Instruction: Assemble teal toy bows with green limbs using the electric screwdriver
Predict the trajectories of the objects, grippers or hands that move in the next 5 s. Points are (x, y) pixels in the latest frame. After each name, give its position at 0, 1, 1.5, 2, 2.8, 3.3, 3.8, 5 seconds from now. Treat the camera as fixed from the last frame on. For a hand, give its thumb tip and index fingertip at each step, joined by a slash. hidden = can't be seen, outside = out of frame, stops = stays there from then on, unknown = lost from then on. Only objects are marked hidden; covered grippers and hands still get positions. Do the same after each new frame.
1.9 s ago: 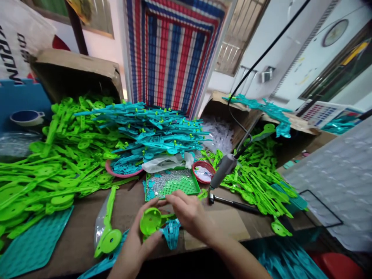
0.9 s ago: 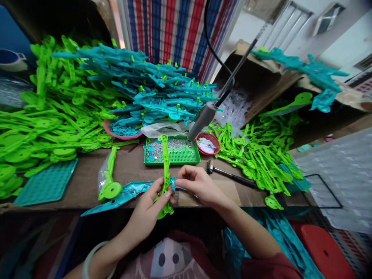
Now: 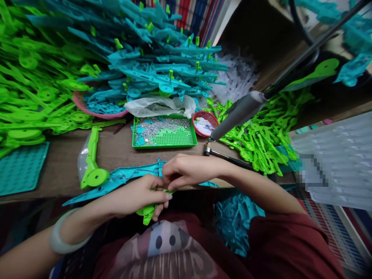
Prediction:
green limb half with wire: (152, 206) (161, 206) (174, 174) (170, 171) (162, 196) (171, 174) (173, 175) (178, 170)
left hand: (173, 198)/(167, 207) (185, 194)/(179, 201) (185, 173)/(178, 180) (177, 168)/(182, 171) (178, 181)/(176, 188) (178, 177)/(181, 176) (181, 176)/(176, 188) (185, 170)/(178, 182)
right hand: (169, 191)/(172, 190) (173, 192)/(171, 192) (196, 166)/(194, 153) (184, 180)/(189, 184) (174, 175)/(176, 172) (180, 159)/(184, 163) (183, 160)/(180, 163) (186, 164)/(184, 165)

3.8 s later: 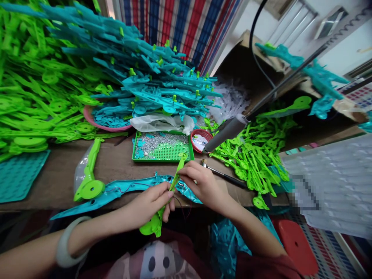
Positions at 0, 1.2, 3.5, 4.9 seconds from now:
green limb half with wire: (171, 191) (175, 185) (218, 191) (208, 188)
left hand: (178, 192)/(172, 205) (182, 186)/(175, 198) (203, 199)/(206, 197) unknown
right hand: (181, 176)/(178, 179) (183, 180)/(182, 181) (232, 178)/(227, 178) (222, 185)/(220, 177)

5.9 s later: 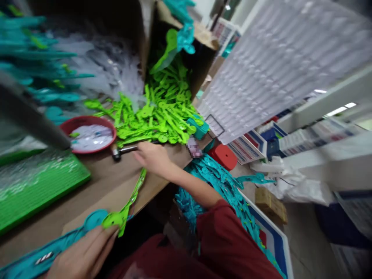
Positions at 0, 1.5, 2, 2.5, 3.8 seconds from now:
right hand: (135, 154)/(139, 156) (112, 190)/(125, 187) (123, 201)/(122, 197) (125, 212)/(122, 216) (112, 214)/(112, 218)

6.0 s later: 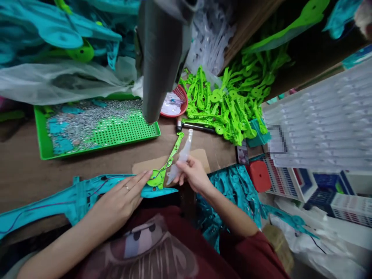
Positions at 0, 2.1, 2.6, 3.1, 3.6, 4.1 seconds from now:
translucent white limb insert: (180, 159) (173, 163) (173, 163) (170, 169) (175, 171) (174, 169)
green limb cover half: hidden (230, 70) (206, 154) (197, 145) stops
right hand: (178, 162)/(178, 163) (223, 69)/(227, 69) (193, 166)/(196, 154) (180, 167)/(171, 157) (182, 167)/(177, 162) (180, 167)/(181, 167)

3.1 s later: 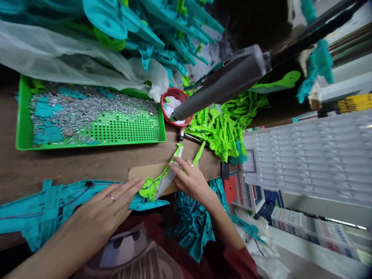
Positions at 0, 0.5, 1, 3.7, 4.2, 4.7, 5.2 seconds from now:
right hand: (178, 177)/(172, 166) (179, 177)/(175, 171) (178, 177)/(178, 178) (179, 171)/(176, 164) (179, 173)/(172, 165) (177, 178)/(174, 165) (193, 177)/(191, 160)

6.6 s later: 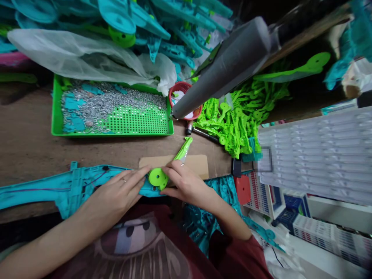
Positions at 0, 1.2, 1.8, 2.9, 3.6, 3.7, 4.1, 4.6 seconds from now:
green limb half with wire: (167, 172) (174, 167) (175, 167) (170, 167) stops
translucent white limb insert: (182, 157) (179, 166) (177, 169) stops
green limb cover half: (170, 167) (176, 162) (178, 163) (172, 164) (169, 162) stops
grey electric screwdriver: (226, 68) (226, 68) (226, 68) (200, 92) (229, 92) (262, 105) (230, 126) (217, 90)
left hand: (137, 191)/(147, 185) (175, 172)/(172, 168) (176, 177)/(168, 178) (159, 196)/(167, 180) (146, 195)/(161, 178) (145, 198)/(161, 180) (143, 199)/(162, 179) (145, 197)/(159, 179)
right hand: (160, 194)/(159, 172) (188, 142)/(184, 145) (189, 146)/(186, 152) (176, 87)/(181, 83) (198, 90)/(203, 83) (218, 100)/(221, 94) (208, 123)/(213, 119) (191, 93)/(196, 84)

